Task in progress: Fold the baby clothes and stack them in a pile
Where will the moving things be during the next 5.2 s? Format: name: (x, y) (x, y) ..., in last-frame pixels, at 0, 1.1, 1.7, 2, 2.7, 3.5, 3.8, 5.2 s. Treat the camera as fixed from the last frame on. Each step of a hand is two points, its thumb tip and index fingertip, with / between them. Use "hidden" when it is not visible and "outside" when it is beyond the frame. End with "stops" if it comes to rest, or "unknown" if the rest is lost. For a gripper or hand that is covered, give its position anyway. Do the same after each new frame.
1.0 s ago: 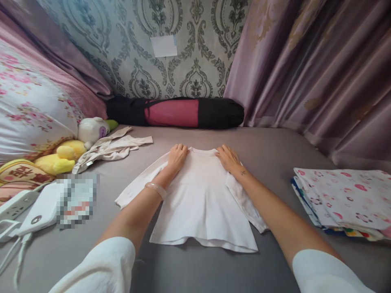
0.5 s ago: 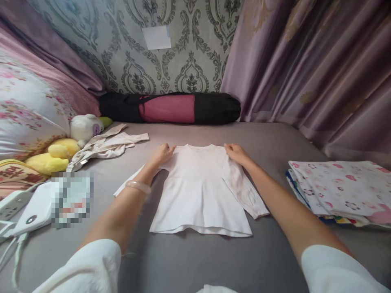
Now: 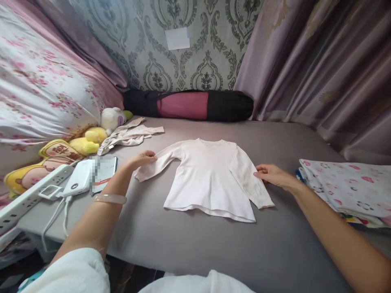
left hand: (159, 159)/(156, 160) (178, 158)/(174, 163) (180, 162)/(180, 162) (181, 161)/(180, 162) (180, 179)/(174, 181) (205, 191)/(206, 183) (201, 201)/(197, 179) (204, 148)/(199, 141)
right hand: (253, 173)/(252, 173) (243, 168)/(245, 169) (242, 167)/(242, 170) (242, 167)/(243, 169) (240, 189)/(247, 200) (221, 188)/(217, 180) (218, 194)/(222, 178) (242, 147)/(238, 144)

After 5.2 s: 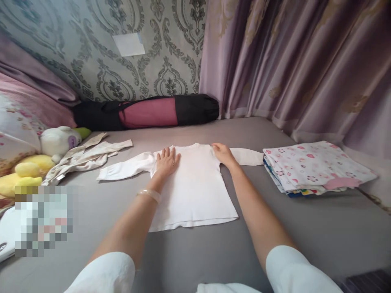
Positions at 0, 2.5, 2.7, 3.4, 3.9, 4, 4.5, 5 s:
left hand: (179, 155)/(174, 148) (217, 163)/(213, 148) (214, 161)/(212, 149) (179, 152)/(174, 152) (173, 157)/(168, 147) (173, 158)/(172, 148) (170, 160)/(174, 155) (170, 159)/(175, 153)
right hand: (215, 147)/(211, 145) (221, 130)/(221, 131) unknown

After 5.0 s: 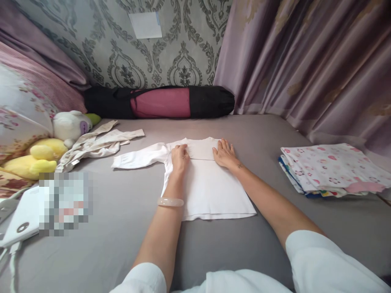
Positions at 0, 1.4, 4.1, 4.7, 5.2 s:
left hand: (183, 152)/(188, 146) (175, 143)/(177, 142) (126, 157)/(120, 156) (123, 131)/(125, 124) (157, 124)/(155, 122)
right hand: (214, 149)/(220, 142) (188, 146)/(190, 139) (170, 152)/(170, 147) (166, 153)/(168, 145) (166, 154)/(166, 146)

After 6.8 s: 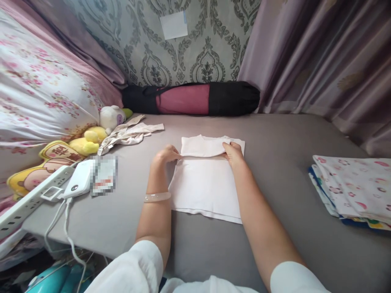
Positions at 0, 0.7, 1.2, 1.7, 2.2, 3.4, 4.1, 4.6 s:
left hand: (181, 159)/(178, 157) (182, 160)/(179, 159) (177, 163)/(178, 161) (199, 147)/(200, 144) (194, 145)/(189, 141) (204, 149)/(202, 143) (203, 148)/(197, 141) (201, 147)/(193, 142)
right hand: (222, 144)/(221, 141) (226, 144)/(224, 141) (230, 146)/(227, 147) (230, 147)/(230, 144) (231, 148)/(230, 146) (207, 152)/(206, 144) (209, 150)/(211, 143) (215, 148)/(219, 142)

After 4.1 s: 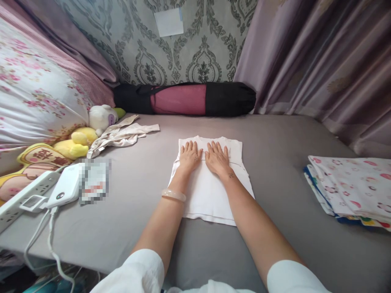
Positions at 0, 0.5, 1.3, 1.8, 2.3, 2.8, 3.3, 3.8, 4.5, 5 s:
white long-sleeved baby shirt: (209, 176) (209, 176) (209, 176) (209, 176) (209, 177) (209, 177) (209, 177) (209, 177) (211, 184) (210, 168)
left hand: (201, 150)/(195, 142) (198, 148)/(191, 143) (193, 146)/(185, 142) (193, 145)/(187, 142) (177, 164)/(175, 166) (175, 166)/(174, 166) (193, 175)/(192, 164) (179, 187)/(172, 174) (170, 204)/(169, 200) (168, 161)/(171, 161)
right hand: (207, 152)/(208, 144) (213, 150)/(217, 143) (222, 147)/(228, 142) (223, 148)/(229, 143) (242, 165)/(242, 167) (247, 168)/(245, 166) (228, 181)/(230, 167) (248, 191)/(250, 182) (255, 219)/(252, 215) (261, 174)/(252, 162)

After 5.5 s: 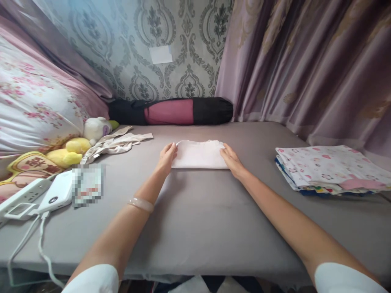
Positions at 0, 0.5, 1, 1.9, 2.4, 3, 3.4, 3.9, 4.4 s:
left hand: (175, 143)/(176, 144) (178, 142)/(177, 141) (187, 150)/(180, 142) (190, 149)/(185, 146) (195, 149)/(195, 145) (196, 150)/(191, 145) (192, 149)/(185, 144) (186, 147)/(178, 145) (183, 148)/(176, 145)
right hand: (221, 150)/(222, 140) (217, 146)/(218, 140) (213, 151)/(217, 143) (209, 148)/(212, 144) (198, 150)/(197, 145) (199, 150)/(200, 144) (204, 149)/(207, 144) (208, 148)/(213, 143) (210, 147)/(217, 144)

